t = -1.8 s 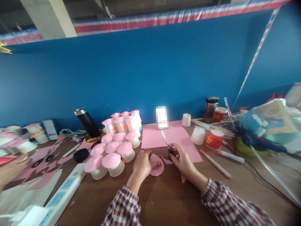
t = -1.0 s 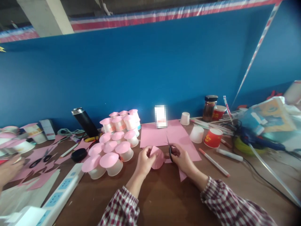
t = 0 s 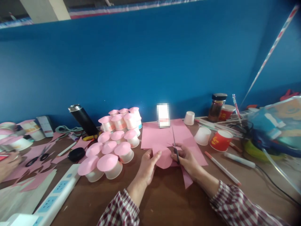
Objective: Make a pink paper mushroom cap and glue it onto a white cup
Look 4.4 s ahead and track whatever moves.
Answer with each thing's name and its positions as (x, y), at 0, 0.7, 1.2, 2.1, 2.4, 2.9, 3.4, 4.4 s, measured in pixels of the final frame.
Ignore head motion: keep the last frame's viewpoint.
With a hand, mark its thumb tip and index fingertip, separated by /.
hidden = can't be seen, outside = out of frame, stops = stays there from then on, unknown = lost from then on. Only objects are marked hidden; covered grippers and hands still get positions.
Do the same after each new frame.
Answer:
round pink paper cutout: (163, 158) (162, 153) (162, 153) (154, 149) stops
black-handled scissors: (176, 151) (176, 152) (173, 152) (169, 161) stops
right hand: (171, 154)/(173, 145) (171, 154)/(173, 145) (169, 158)/(171, 147) (163, 167)/(162, 160) stops

